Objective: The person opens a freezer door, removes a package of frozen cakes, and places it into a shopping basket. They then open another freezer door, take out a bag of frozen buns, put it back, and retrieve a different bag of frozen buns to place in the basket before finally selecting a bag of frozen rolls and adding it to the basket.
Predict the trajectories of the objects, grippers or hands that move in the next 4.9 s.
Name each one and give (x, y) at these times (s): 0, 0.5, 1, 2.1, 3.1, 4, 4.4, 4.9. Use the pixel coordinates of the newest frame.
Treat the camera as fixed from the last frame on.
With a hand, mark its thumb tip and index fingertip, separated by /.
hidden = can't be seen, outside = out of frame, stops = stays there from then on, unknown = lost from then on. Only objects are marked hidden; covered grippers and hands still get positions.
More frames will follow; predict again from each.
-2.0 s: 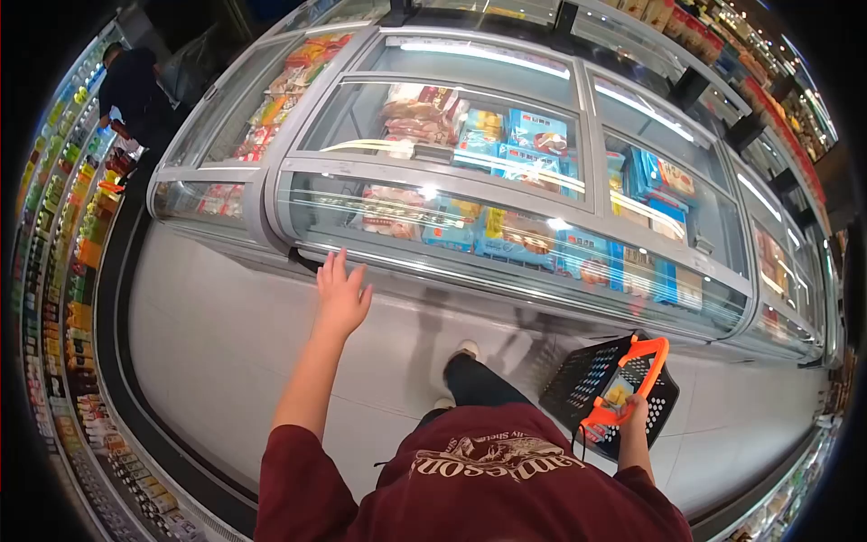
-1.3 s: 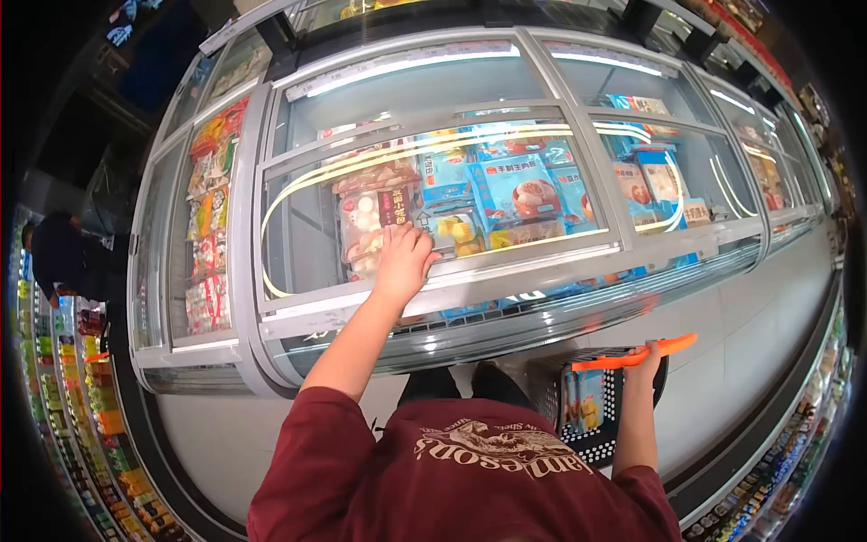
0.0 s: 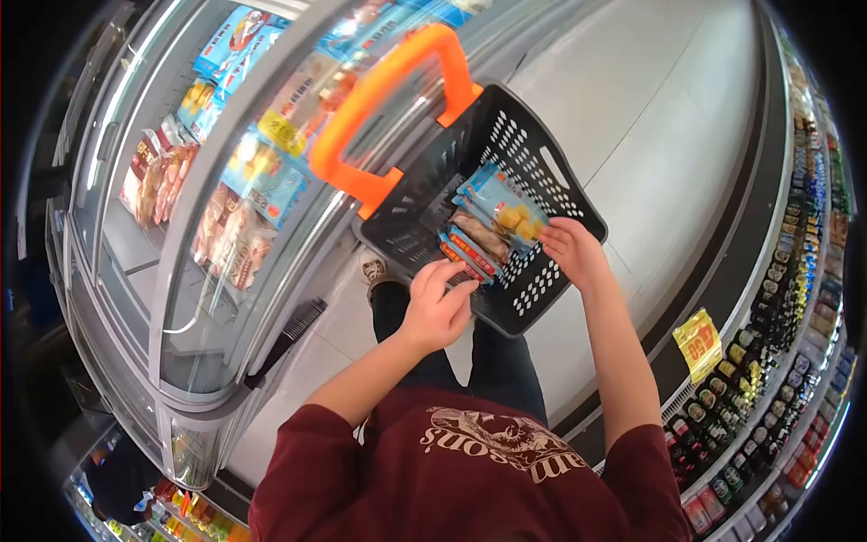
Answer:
light blue pack of yellow sponge cakes: (504, 206) (504, 207) (500, 209) (318, 429) (142, 207) (215, 163) (195, 164) (193, 117)
light blue pack of yellow sponge cakes: hidden hidden (483, 235) hidden (168, 230) (245, 214) (246, 197) (247, 177)
left hand: (464, 297)/(474, 282) (473, 181)/(458, 176) (479, 182)/(465, 189) (234, 486)/(239, 451) (107, 253)/(122, 258) (194, 149)/(210, 158) (169, 147)/(185, 155) (189, 116)/(186, 115)
right hand: (563, 221)/(553, 223) (538, 223)/(539, 232) (535, 218)/(524, 221) (403, 438)/(394, 371) (137, 153)/(151, 158) (222, 175)/(234, 190) (209, 179)/(222, 190) (206, 136)/(209, 141)

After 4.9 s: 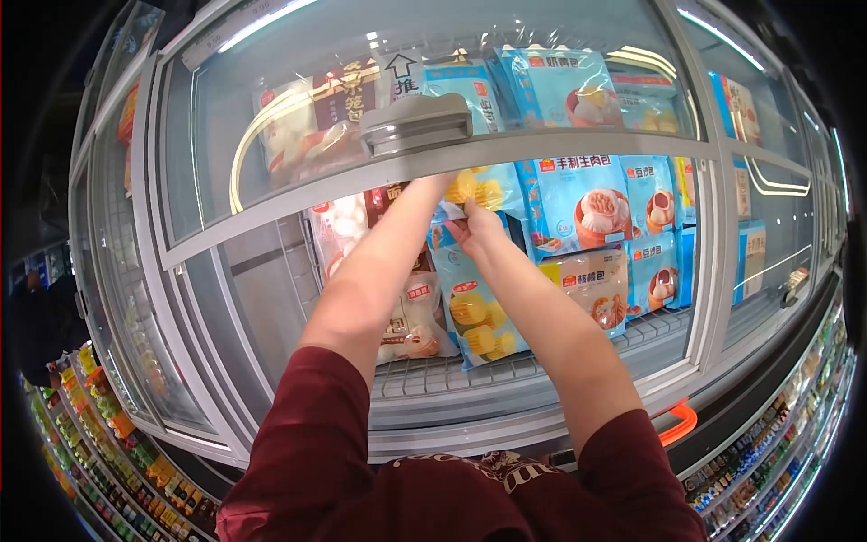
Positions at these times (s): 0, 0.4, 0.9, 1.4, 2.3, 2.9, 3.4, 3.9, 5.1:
white and brown bag of steamed buns: hidden hidden hidden outside (572, 390) (562, 375) (590, 426) outside (327, 271)
white and brown bag of steamed buns: hidden hidden hidden hidden hidden hidden hidden outside (363, 316)
left hand: (469, 139)/(460, 125) (467, 180)/(457, 160) (460, 286)/(454, 262) outside (564, 380)/(563, 369) (553, 360)/(545, 351) (588, 408)/(588, 402) outside (306, 267)/(315, 267)
right hand: (470, 197)/(463, 198) (463, 186)/(456, 193) (517, 201)/(506, 200) (579, 535)/(578, 527) (554, 394)/(549, 390) (560, 383)/(555, 378) (583, 421)/(576, 414) (557, 537)/(551, 524) (400, 222)/(399, 221)

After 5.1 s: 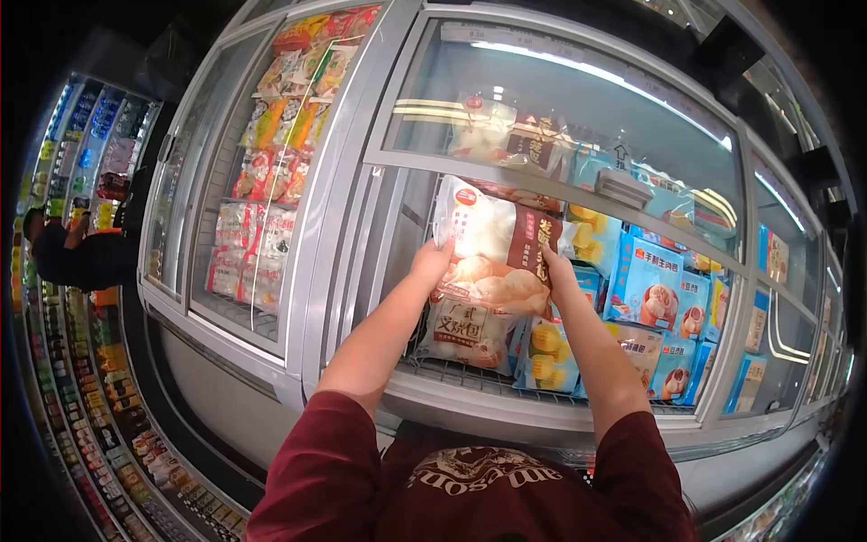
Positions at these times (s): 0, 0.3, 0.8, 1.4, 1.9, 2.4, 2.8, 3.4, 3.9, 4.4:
white and brown bag of steamed buns: (494, 248) (485, 236) (493, 234) (477, 314) (472, 322) (497, 244) (514, 126) (516, 138) (509, 135) (509, 135)
white and brown bag of steamed buns: (490, 298) (490, 284) (490, 261) (490, 232) (490, 232) (490, 232) (490, 232) (490, 232) (491, 234) (488, 251)
left hand: (450, 242)/(450, 246) (447, 233)/(445, 239) (451, 234)/(448, 243) (436, 318)/(430, 324) (426, 341)/(428, 343) (446, 251)/(434, 263) (462, 123)/(452, 119) (492, 152)/(481, 122) (469, 257)/(450, 247) (449, 260)/(438, 232)
right hand: (543, 245)/(537, 245) (527, 223)/(524, 225) (533, 233)/(538, 236) (514, 315)/(514, 318) (505, 327)/(507, 327) (553, 252)/(549, 248) (563, 134)/(574, 129) (548, 159)/(572, 137) (578, 294)/(568, 273) (541, 160)/(556, 174)

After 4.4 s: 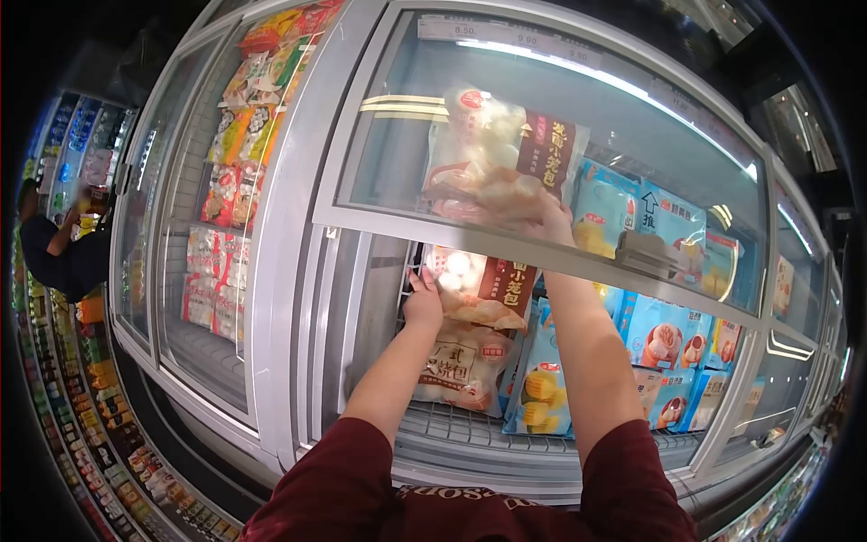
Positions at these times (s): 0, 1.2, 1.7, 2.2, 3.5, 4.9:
sliding glass freezer lid: (555, 163) (555, 163) (555, 163) (555, 163) (600, 179) (605, 391)
white and brown bag of steamed buns: (501, 160) (501, 160) (504, 164) (489, 219) (538, 290) (538, 290)
white and brown bag of steamed buns: (477, 287) (459, 363) (455, 372) stops
left hand: (432, 300)/(419, 268) (415, 385)/(417, 383) (444, 179)/(413, 178) (429, 251)/(425, 255) (571, 272)/(576, 219) (483, 483)/(484, 455)
right hand: (543, 190)/(557, 202) (505, 348)/(511, 335) (562, 221)/(572, 217) (523, 261)/(538, 248) (643, 289)/(656, 282) outside

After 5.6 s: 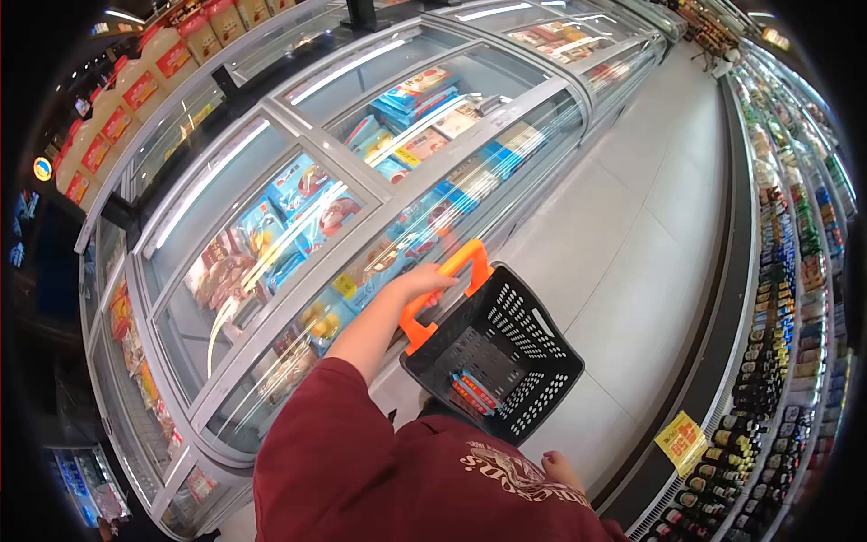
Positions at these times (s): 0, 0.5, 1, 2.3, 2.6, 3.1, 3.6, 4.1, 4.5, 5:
black shopping basket with orange handle: (494, 352) (564, 319) (625, 284) (603, 199) (604, 178) (604, 192) stops
sliding glass freezer lid: (433, 115) (433, 115) (433, 115) (451, 105) (446, 107) (425, 107) (385, 87) (382, 82) stops
left hand: (455, 283)/(450, 284) (555, 260)/(549, 261) (630, 226)/(620, 236) (488, 115)/(476, 104) (489, 109)/(478, 99) (474, 102)/(463, 94) (412, 72)/(403, 67) (471, 125)/(457, 123) (473, 130)/(467, 143) (538, 148)/(530, 133)
right hand: (543, 460)/(546, 455) (582, 399)/(583, 395) (615, 250)/(610, 246) (619, 119)/(621, 123) (599, 113)/(603, 121) (474, 99)/(461, 90) (413, 69)/(409, 65) (413, 70)/(409, 62) (603, 105)/(589, 110) (663, 251)/(659, 254)

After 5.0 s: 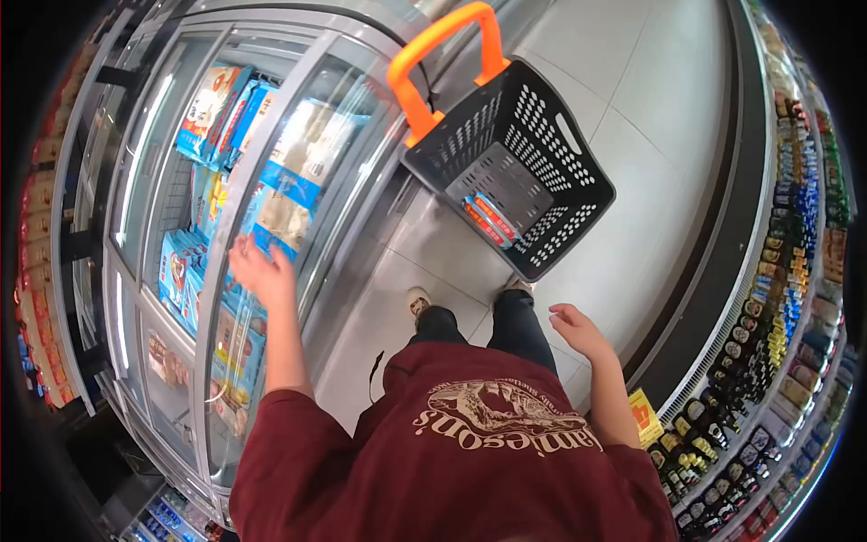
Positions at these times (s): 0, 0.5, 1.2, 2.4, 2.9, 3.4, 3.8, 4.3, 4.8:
blue pack of red bean buns: (493, 217) (493, 217) (499, 211) (153, 299) (163, 254) (198, 243) (204, 250) (212, 250) (219, 283)
blue pack of red bean buns: (484, 226) (484, 226) (489, 225) hidden hidden (208, 258) (203, 256) (199, 253) (194, 250)
left hand: (273, 247)/(251, 233) (497, 175)/(485, 174) (485, 192)/(482, 195) (159, 350)/(152, 330) (157, 297)/(159, 291) (192, 271)/(195, 269) (200, 277)/(198, 278) (209, 281)/(208, 283) (210, 306)/(219, 314)
right hand: (551, 321)/(549, 312) (533, 214)/(531, 221) (516, 217)/(508, 219) (169, 261)/(181, 210) (176, 210)/(184, 197) (206, 217)/(213, 208) (205, 231)/(210, 219) (218, 230)/(215, 213) (228, 269)/(228, 248)

